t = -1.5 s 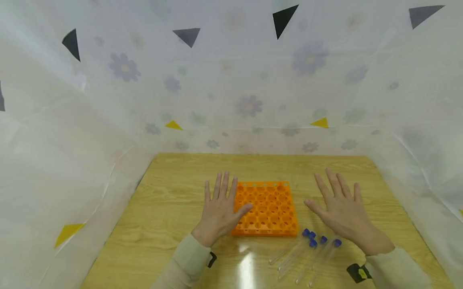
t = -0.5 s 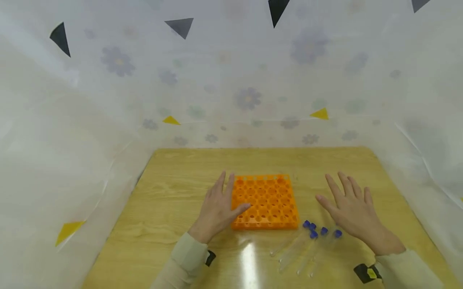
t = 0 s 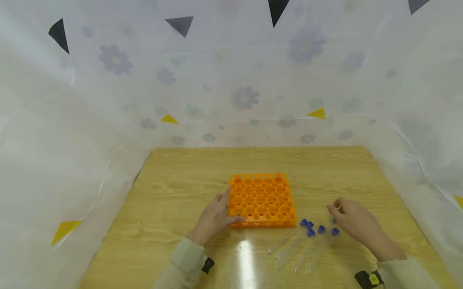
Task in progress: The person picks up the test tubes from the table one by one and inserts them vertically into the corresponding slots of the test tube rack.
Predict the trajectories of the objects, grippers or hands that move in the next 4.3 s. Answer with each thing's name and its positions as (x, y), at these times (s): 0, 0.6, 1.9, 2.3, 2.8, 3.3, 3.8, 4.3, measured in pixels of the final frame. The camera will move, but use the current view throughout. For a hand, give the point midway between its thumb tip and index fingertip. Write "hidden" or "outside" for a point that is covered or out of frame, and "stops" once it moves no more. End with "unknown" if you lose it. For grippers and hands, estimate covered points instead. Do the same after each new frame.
clear test tube with blue cap: (322, 252) (322, 252) (325, 255) (333, 254) (337, 248) (330, 226) (316, 204) (293, 192)
right hand: (331, 208) (333, 240) (331, 246) (334, 238) (336, 230) (328, 211) (314, 193) (296, 183)

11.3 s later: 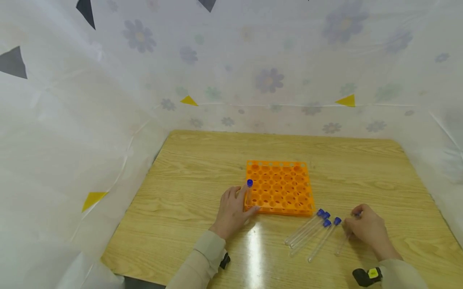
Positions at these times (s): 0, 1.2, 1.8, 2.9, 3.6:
clear test tube with blue cap: (349, 234) (339, 207) (318, 186) (269, 183) (251, 177)
right hand: (353, 217) (343, 188) (322, 173) (270, 171) (253, 170)

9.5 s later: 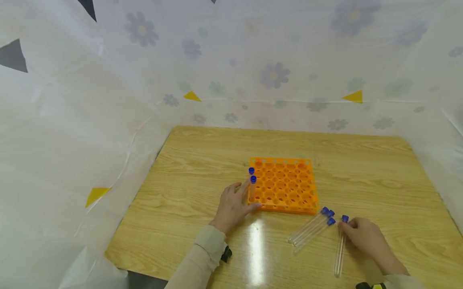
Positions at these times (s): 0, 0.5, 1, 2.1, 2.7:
clear test tube with blue cap: (341, 246) (338, 239) (330, 215) (299, 178) (273, 169)
right hand: (345, 228) (342, 218) (341, 196) (306, 169) (282, 163)

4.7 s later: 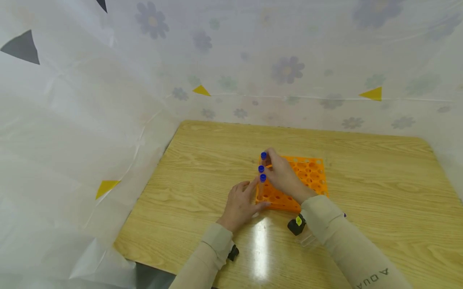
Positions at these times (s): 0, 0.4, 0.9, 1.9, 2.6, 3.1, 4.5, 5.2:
clear test tube with blue cap: hidden hidden hidden (322, 240) (322, 240) (322, 240) (331, 243) (348, 231)
right hand: (263, 164) (262, 166) (263, 167) (311, 181) (335, 208) (333, 225) (336, 231) (346, 221)

